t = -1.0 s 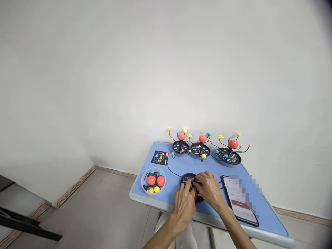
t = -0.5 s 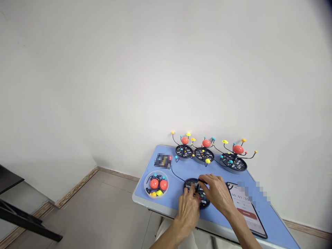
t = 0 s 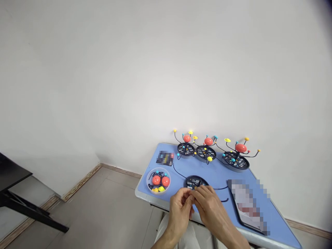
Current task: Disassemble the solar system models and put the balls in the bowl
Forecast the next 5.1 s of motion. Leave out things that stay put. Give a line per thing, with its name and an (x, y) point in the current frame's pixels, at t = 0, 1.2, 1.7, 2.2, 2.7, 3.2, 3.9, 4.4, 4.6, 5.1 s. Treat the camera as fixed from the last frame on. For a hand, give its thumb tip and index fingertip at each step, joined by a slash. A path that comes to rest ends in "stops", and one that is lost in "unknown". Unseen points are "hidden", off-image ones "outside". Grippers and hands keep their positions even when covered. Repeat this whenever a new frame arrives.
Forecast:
thin curved black rod: (224, 201) (212, 226) (189, 203) (174, 187) (163, 176) hidden hidden hidden hidden hidden
straight black connector arm: hidden (188, 232) (174, 223) (161, 215) (144, 191) hidden hidden hidden hidden hidden
left hand: (194, 192)/(194, 195) (188, 233)/(188, 231) unknown
right hand: (196, 195)/(192, 202) (203, 225)/(199, 228) unknown

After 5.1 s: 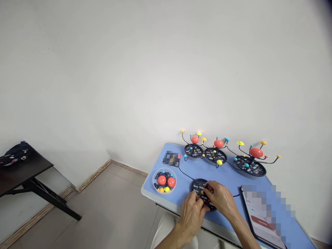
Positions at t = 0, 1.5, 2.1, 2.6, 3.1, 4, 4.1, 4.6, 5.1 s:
thin curved black rod: (184, 173) (160, 236) (134, 220) (115, 209) (131, 203) hidden hidden hidden hidden
straight black connector arm: hidden hidden hidden (181, 204) (168, 184) hidden hidden hidden hidden
thin curved black rod: (237, 195) (237, 195) (237, 195) (237, 195) (237, 195) (237, 195) (237, 195) (237, 195) (243, 203)
left hand: (205, 207)/(206, 208) (166, 241)/(171, 248) unknown

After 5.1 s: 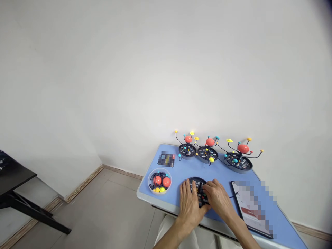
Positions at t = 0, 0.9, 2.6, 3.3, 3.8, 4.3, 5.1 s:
thin curved black rod: (233, 196) (234, 186) hidden hidden hidden hidden hidden
straight black connector arm: hidden hidden (158, 211) (143, 194) hidden hidden hidden
left hand: (208, 206)/(194, 182) (199, 196)/(195, 181) (153, 220)/(158, 220) (139, 201)/(144, 198) (152, 184)/(157, 183) (162, 184)/(162, 184) (203, 207)/(190, 181)

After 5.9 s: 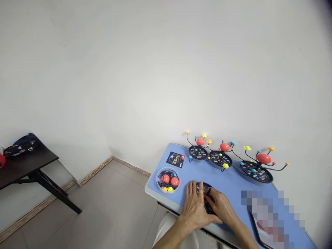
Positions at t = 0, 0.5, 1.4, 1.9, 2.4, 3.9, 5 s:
straight black connector arm: hidden hidden hidden hidden (220, 175) (188, 179) hidden
left hand: (220, 222)/(200, 182) (216, 217)/(201, 182) (216, 221)/(201, 182) (216, 220)/(201, 183) (216, 222)/(202, 183) (194, 211)/(192, 195) (189, 196)/(189, 191)
right hand: (205, 194)/(207, 199) (206, 193)/(207, 200) (205, 195)/(205, 201) (204, 193)/(206, 200) (213, 176)/(213, 182) (194, 183)/(191, 187) (222, 196)/(221, 198)

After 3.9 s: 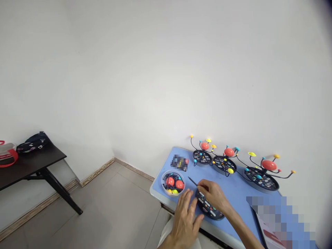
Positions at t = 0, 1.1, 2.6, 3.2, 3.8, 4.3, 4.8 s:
round black printed base: (210, 204) (210, 201) (173, 181) (173, 182) (173, 184) (173, 185) (172, 197)
clear plastic bowl of balls: (173, 183) (173, 183) (173, 183) (173, 183) (173, 183) (172, 200) (170, 217)
left hand: (199, 214)/(198, 198) (194, 200)/(194, 195) (161, 181)/(164, 177) (162, 182)/(163, 176) (163, 181)/(164, 177) (164, 179)/(164, 183) (161, 183)/(162, 184)
right hand: (199, 186)/(196, 190) (227, 201)/(226, 203) (187, 180)/(184, 182) (185, 178)/(185, 180) (184, 177)/(183, 179) (185, 180)/(184, 187) (179, 179)/(178, 192)

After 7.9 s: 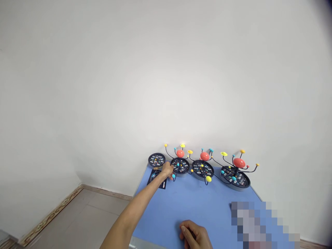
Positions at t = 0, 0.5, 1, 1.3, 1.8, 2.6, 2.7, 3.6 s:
solar system model with red sun: (180, 163) (180, 166) (181, 189) (186, 209) (195, 211) stops
left hand: (173, 166)/(174, 169) (172, 170)/(173, 172) (170, 191)/(172, 192) (173, 209)/(175, 211) (180, 209)/(183, 211) (191, 247)/(180, 193) (192, 241)/(181, 192) (194, 240)/(182, 192)

